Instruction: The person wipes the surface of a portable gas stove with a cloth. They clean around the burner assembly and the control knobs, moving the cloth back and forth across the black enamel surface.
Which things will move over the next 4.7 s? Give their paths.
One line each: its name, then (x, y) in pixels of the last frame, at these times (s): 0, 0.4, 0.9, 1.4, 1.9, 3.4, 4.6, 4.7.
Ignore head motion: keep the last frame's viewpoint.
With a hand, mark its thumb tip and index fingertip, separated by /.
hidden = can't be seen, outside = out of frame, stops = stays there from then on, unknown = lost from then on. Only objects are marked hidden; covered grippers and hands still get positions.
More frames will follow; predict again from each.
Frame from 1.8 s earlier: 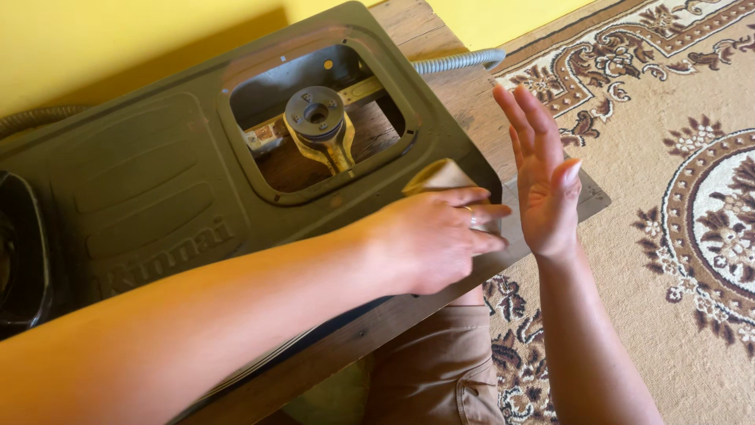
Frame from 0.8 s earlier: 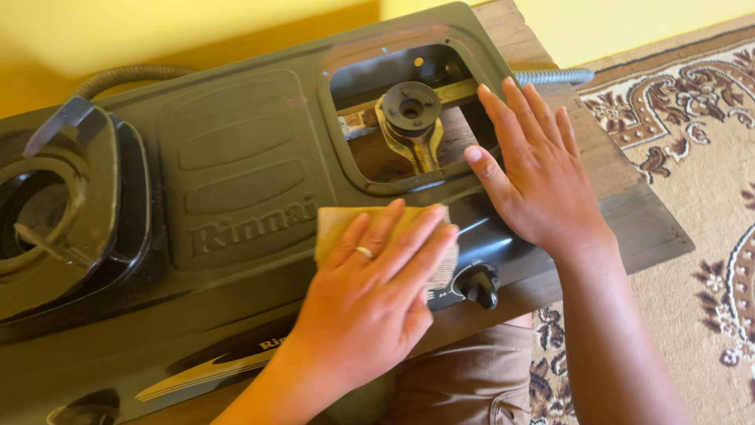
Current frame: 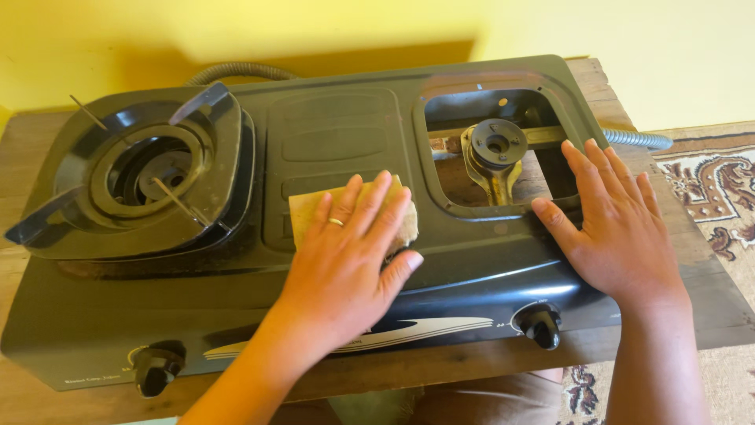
folded tan cleaning cloth: (352, 218) (389, 211) (373, 188) (372, 138) (377, 123) (517, 64) (366, 108) (375, 150)
left hand: (419, 252)/(404, 185) (450, 253)/(438, 181) (432, 219)/(422, 156) (435, 150)/(415, 102) (437, 143)/(421, 91) (518, 58)/(558, 52) (418, 119)/(414, 77) (425, 179)/(424, 128)
right hand: (538, 200)/(573, 142) (536, 204)/(570, 145) (533, 207)/(566, 147) (518, 186)/(545, 131) (518, 186)/(541, 131) (515, 182)/(534, 135) (524, 187)/(541, 140) (523, 186)/(542, 138)

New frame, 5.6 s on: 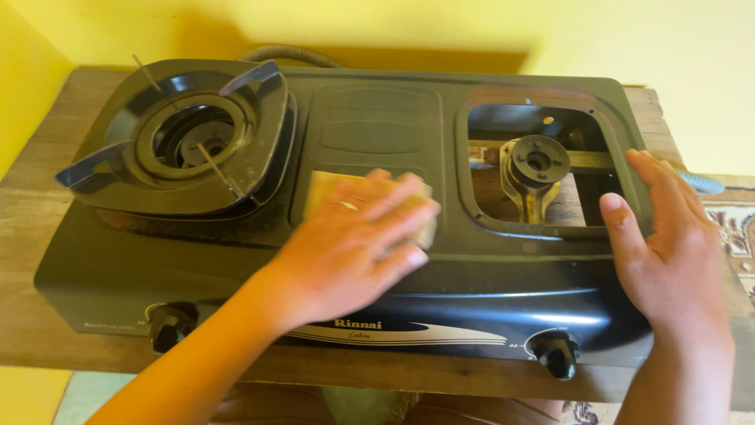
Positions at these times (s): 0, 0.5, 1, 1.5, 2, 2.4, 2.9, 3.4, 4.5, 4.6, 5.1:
folded tan cleaning cloth: (368, 211) (484, 259) (550, 250) (517, 246) (558, 246) (484, 248) (576, 261) (551, 254) (426, 232) (418, 195) (420, 213)
left hand: (419, 258)/(427, 203) (549, 326)/(554, 254) (617, 325)/(626, 253) (575, 320)/(590, 242) (603, 322)/(625, 266) (540, 319)/(551, 252) (628, 341)/(656, 272) (585, 318)/(623, 271) (484, 293)/(486, 221) (482, 241)/(472, 169) (493, 263)/(475, 186)
right hand: (609, 199)/(638, 160) (682, 213)/(691, 187) outside outside outside/(731, 176) outside/(752, 171) outside outside/(675, 172) (571, 192)/(600, 154) (558, 201)/(594, 153) (540, 213)/(595, 150)

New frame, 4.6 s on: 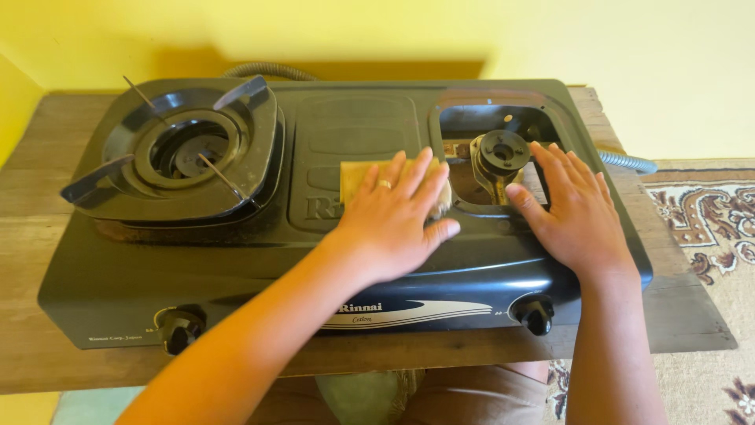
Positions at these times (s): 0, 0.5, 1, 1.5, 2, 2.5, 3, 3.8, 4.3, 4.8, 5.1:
folded tan cleaning cloth: (394, 190) (398, 205) (388, 111) (386, 110) (385, 106) (391, 102) (394, 110) (389, 106) (386, 99) (394, 113) (476, 93)
left hand: (454, 225)/(439, 164) (465, 242)/(444, 178) (443, 128)/(425, 85) (439, 126)/(425, 87) (441, 124)/(422, 81) (449, 117)/(427, 77) (444, 129)/(433, 91) (417, 115)/(420, 81) (411, 116)/(422, 86) (437, 135)/(427, 94) (500, 116)/(515, 83)
right hand: (514, 186)/(540, 144) (500, 197)/(540, 141) (501, 199)/(541, 142) (502, 199)/(537, 145) (503, 193)/(546, 140) (509, 196)/(526, 155) (503, 198)/(519, 158) (510, 203)/(530, 159) (509, 202)/(533, 157) stops

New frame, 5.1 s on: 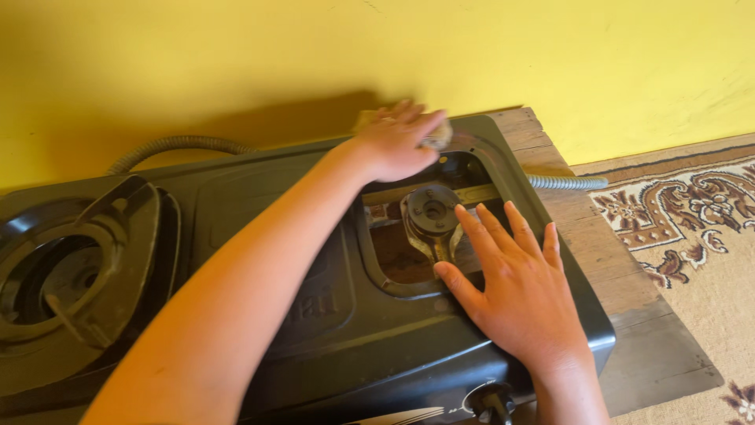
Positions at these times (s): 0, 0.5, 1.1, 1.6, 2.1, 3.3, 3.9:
folded tan cleaning cloth: (403, 129) (371, 136) (291, 185) (301, 260) (301, 306) (519, 288) (488, 296)
left hand: (432, 151)/(444, 111) (375, 141)/(410, 131) (304, 202)/(341, 190) (313, 289)/(357, 261) (324, 349)/(357, 292) (558, 350)/(566, 279) (553, 345)/(526, 269)
right hand: (442, 268)/(465, 207) (454, 266)/(474, 206) (446, 261)/(463, 207) (455, 252)/(475, 205) (502, 245)/(508, 203) (678, 278)/(601, 190) (659, 282)/(581, 193)

